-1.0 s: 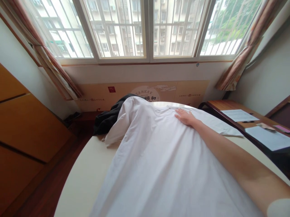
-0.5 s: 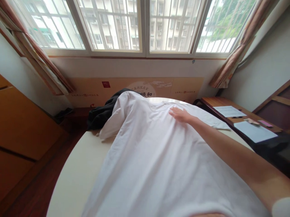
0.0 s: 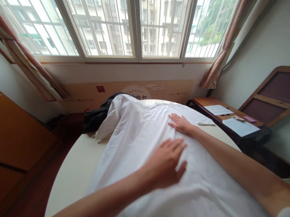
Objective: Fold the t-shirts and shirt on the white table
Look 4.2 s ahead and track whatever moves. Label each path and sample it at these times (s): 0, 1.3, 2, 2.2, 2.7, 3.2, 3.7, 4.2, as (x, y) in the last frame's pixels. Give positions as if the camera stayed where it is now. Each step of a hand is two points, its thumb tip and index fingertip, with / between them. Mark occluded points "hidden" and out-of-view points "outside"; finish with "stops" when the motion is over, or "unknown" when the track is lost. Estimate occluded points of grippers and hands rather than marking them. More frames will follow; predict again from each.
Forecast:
white t-shirt: (159, 154) hidden (155, 148) (157, 151) stops
right hand: (169, 123)/(168, 116) (165, 120)/(165, 113) (165, 119)/(165, 112) (165, 119)/(166, 112) (166, 121)/(166, 113) (168, 123)/(167, 117) (171, 129)/(167, 122) (181, 124)/(183, 118)

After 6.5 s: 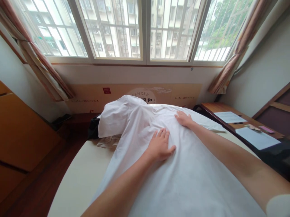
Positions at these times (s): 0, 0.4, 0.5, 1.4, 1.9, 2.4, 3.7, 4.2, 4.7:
white t-shirt: (168, 160) (170, 161) (169, 161) (175, 169) (175, 169) (174, 169) (164, 169) (161, 169) (160, 168)
left hand: (176, 146)/(168, 131) (176, 147)/(169, 131) (176, 146)/(169, 131) (164, 136)/(161, 128) (163, 136)/(162, 128) (163, 137)/(161, 128) (162, 135)/(162, 126) (160, 126)/(161, 116) (157, 126)/(152, 118)
right hand: (175, 114)/(176, 111) (182, 114)/(183, 110) (189, 117)/(190, 115) (214, 152)/(210, 140) (228, 142)/(221, 138) (209, 116)/(209, 119) unknown

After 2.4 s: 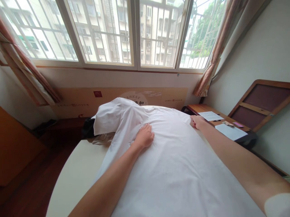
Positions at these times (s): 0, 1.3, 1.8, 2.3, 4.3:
white t-shirt: (162, 160) (154, 161) (152, 161) (151, 161) hidden
left hand: (153, 133)/(151, 126) (152, 131)/(152, 124) (150, 123)/(151, 116) (147, 123)/(143, 118) (214, 192)/(197, 157)

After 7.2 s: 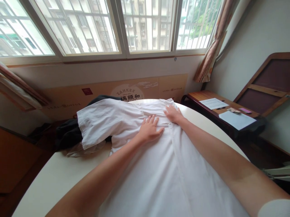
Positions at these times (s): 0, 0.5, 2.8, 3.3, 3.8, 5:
white t-shirt: (156, 154) (156, 154) (156, 154) (154, 157) (154, 160) (169, 158)
left hand: (164, 129)/(158, 118) (152, 123)/(150, 117) (125, 113)/(120, 109) (92, 125)/(83, 124) (81, 114)/(81, 111) outside
right hand: (164, 110)/(166, 107) (167, 142)/(165, 129) unknown

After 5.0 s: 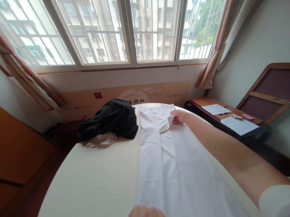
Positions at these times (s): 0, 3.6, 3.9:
white t-shirt: (171, 158) (170, 149) (169, 148)
right hand: (168, 111)/(169, 114) (165, 103)/(168, 102) (163, 106)/(168, 107)

